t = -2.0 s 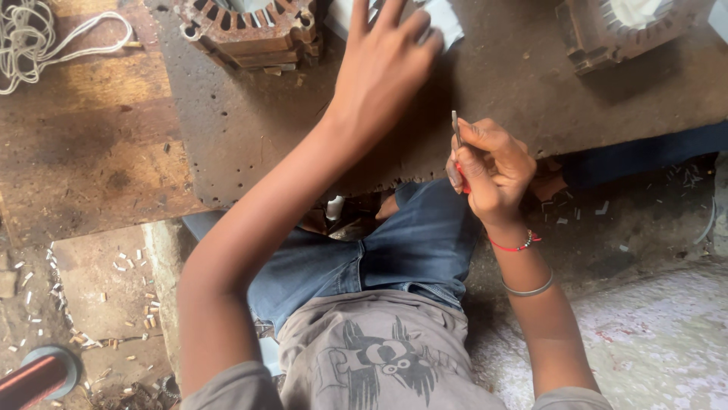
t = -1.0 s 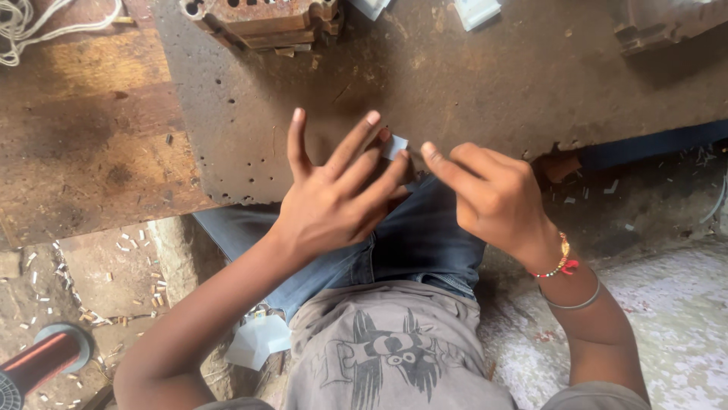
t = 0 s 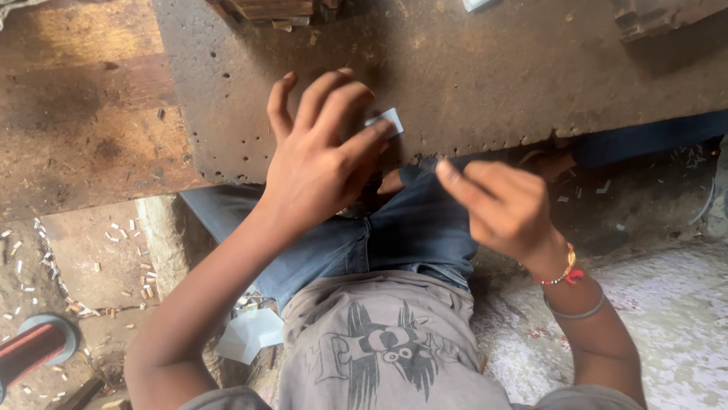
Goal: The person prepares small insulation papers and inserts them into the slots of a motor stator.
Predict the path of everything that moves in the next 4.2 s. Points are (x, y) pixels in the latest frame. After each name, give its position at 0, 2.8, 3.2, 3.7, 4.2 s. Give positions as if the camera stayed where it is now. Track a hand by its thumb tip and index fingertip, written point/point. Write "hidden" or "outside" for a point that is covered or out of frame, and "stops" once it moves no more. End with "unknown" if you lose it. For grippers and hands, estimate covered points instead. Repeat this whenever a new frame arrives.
red-handled screwdriver: (432, 163) (502, 133) (495, 135) (428, 142) (428, 147)
small insulation paper: hidden hidden (418, 85) (399, 136) (404, 138)
left hand: (382, 162)/(389, 126) outside (404, 131)/(413, 91) (405, 184)/(417, 142) (393, 177)/(409, 149)
right hand: (470, 179)/(438, 163) (505, 127)/(505, 101) (502, 127)/(502, 103) (468, 161)/(433, 135) (471, 161)/(435, 140)

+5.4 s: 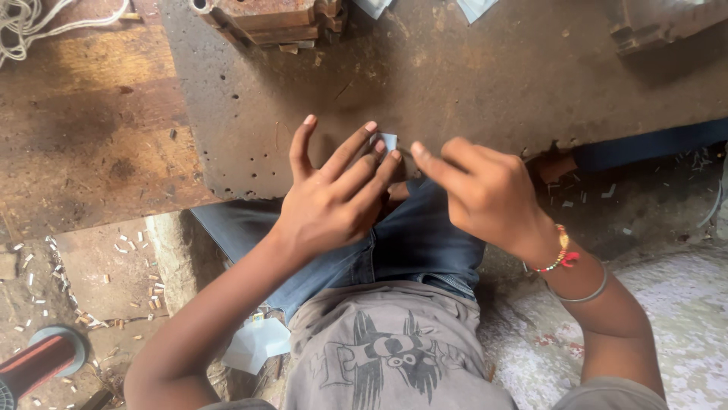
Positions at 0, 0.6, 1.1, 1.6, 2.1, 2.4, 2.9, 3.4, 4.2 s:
red-handled screwdriver: (412, 156) (403, 171) (487, 143) (488, 143) (496, 147) (478, 154) (410, 152) (405, 169) (410, 143)
small insulation paper: (386, 143) (372, 151) hidden hidden hidden hidden hidden hidden hidden
small insulation paper: hidden hidden hidden hidden (428, 10) (393, 135) (384, 144) stops
left hand: (386, 192)/(395, 155) (390, 185)/(385, 142) (242, 10)/outside outside (397, 56)/(404, 34) (373, 168)/(399, 122) (393, 191)/(393, 158) (399, 192)/(399, 141) (381, 179)/(391, 149)
right hand: (452, 169)/(415, 148) (435, 178)/(416, 165) (491, 136)/(484, 115) (491, 139)/(487, 113) (498, 141)/(498, 115) (480, 143)/(473, 122) (455, 172)/(418, 148) (442, 176)/(421, 168) (445, 163)/(413, 137)

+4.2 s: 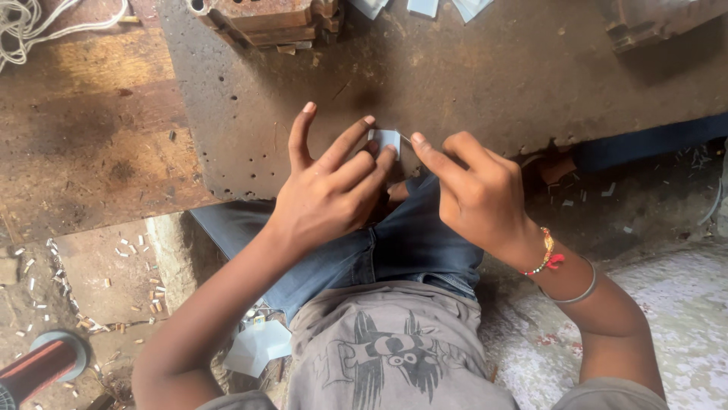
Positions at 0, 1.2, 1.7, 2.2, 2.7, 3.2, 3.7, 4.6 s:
red-handled screwdriver: (409, 141) (396, 175) (485, 135) (490, 132) (498, 134) (502, 133) (502, 132) (416, 136)
pile of insulation papers: (471, 8) (471, 8) (471, 8) (471, 8) (454, 50) (458, 30) (434, 15) (434, 15)
left hand: (381, 177)/(391, 147) (392, 190)/(385, 146) unknown
right hand: (444, 161)/(413, 135) (441, 172)/(411, 164) (487, 131)/(481, 106) (492, 131)/(489, 103) (500, 131)/(499, 103) (504, 130)/(502, 103) (503, 130)/(498, 105) (452, 162)/(420, 133)

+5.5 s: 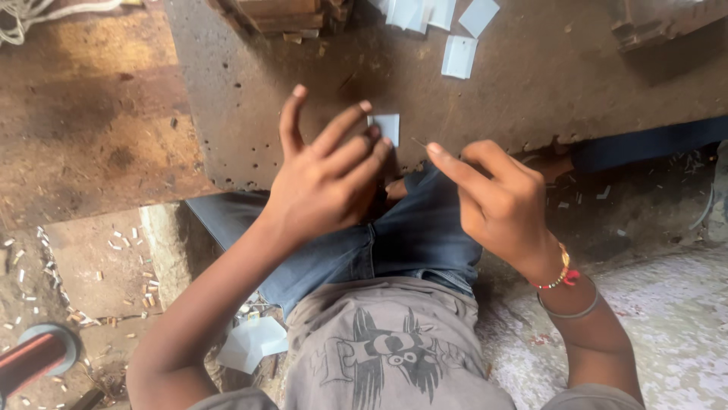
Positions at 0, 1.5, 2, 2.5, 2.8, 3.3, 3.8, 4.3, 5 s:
red-handled screwdriver: (423, 146) (487, 132) (493, 133) (496, 133) (497, 137) (490, 138) (487, 139) (410, 137) (412, 134)
small insulation paper: (384, 129) (355, 22) hidden hidden hidden hidden hidden hidden hidden
small insulation paper: (407, 13) (407, 13) (407, 13) (407, 13) (401, 64) (392, 142) (390, 140) (388, 142) (386, 134)
left hand: (388, 177)/(390, 144) (289, 65)/(303, 51) unknown
right hand: (468, 170)/(434, 146) (495, 128)/(490, 108) (498, 128)/(497, 106) (501, 129)/(500, 106) (499, 132)/(499, 110) (495, 135)/(493, 114) (489, 134)/(486, 115) (455, 161)/(418, 134) (451, 154)/(422, 133)

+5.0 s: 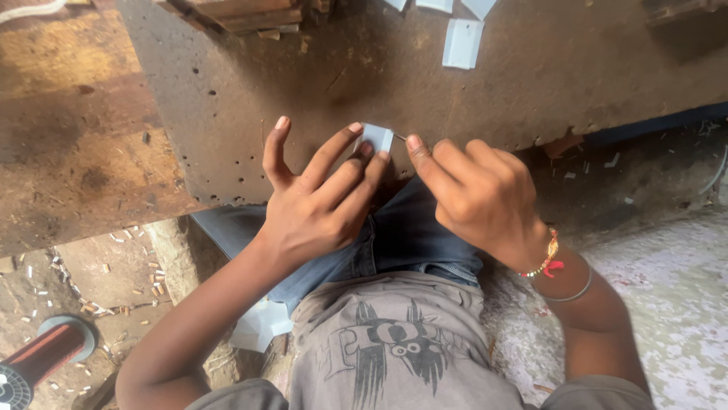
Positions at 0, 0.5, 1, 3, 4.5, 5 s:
red-handled screwdriver: (404, 140) (394, 211) (409, 145) (494, 133) (422, 143) (415, 152)
right hand: (446, 160)/(414, 139) (427, 217)/(402, 205) (454, 167)/(420, 146) (496, 130)/(495, 106) (462, 163)/(438, 138) (465, 165)/(425, 144)

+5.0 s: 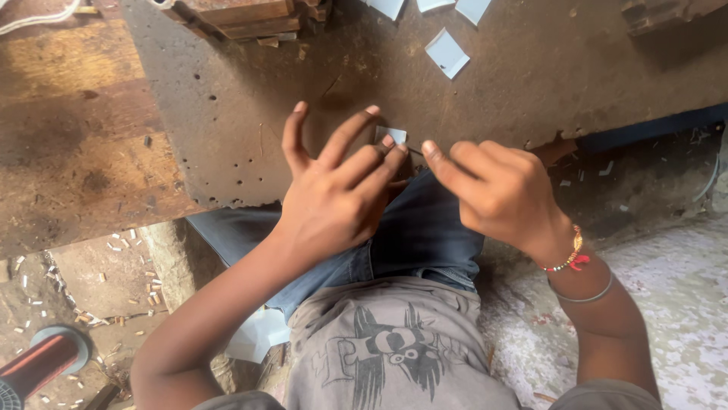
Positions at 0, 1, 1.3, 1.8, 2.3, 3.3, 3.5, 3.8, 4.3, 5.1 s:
red-handled screwdriver: (419, 153) (431, 184) (408, 142) (407, 148) (408, 146) (494, 133) (499, 133) (503, 133) (415, 143) (408, 173)
small insulation paper: (391, 139) (376, 131) (375, 139) (380, 136) (381, 131) hidden hidden hidden hidden hidden
small insulation paper: (447, 54) (447, 54) (447, 54) (447, 54) (447, 54) (447, 54) (447, 54) (427, 70) (388, 149) (384, 143)
left hand: (389, 181)/(401, 148) (363, 161)/(370, 129) (388, 182)/(391, 143) (397, 182)/(388, 142) (384, 176)/(388, 130) unknown
right hand: (468, 164)/(428, 144) (468, 193)/(437, 179) (449, 163)/(419, 139) (447, 163)/(417, 141) (424, 154)/(425, 146) (498, 129)/(493, 111) (501, 131)/(499, 108) (502, 131)/(501, 109) (452, 162)/(423, 138) (438, 180)/(422, 172)

